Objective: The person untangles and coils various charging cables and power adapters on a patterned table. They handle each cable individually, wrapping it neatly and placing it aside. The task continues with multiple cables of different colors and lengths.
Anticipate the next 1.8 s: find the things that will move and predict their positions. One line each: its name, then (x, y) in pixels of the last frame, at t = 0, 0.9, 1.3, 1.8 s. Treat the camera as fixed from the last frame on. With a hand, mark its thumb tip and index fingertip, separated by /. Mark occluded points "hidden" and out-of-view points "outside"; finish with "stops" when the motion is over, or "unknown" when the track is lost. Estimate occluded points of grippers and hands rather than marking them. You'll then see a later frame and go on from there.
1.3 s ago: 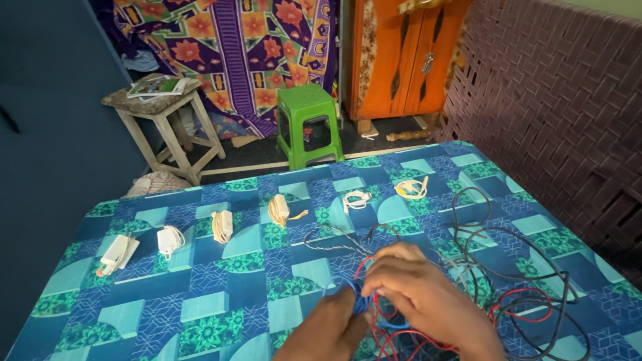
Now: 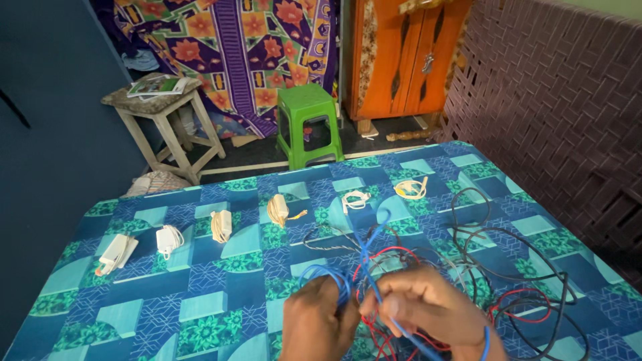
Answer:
blue cable: (343, 284) (313, 268) (317, 264) (332, 275)
left hand: (353, 297)/(341, 296) (296, 276)/(299, 290) (307, 272)/(309, 286) (326, 286)/(332, 294)
right hand: (384, 296)/(367, 314) (366, 298)/(345, 285) (369, 275)/(350, 263) (449, 228)/(437, 181)

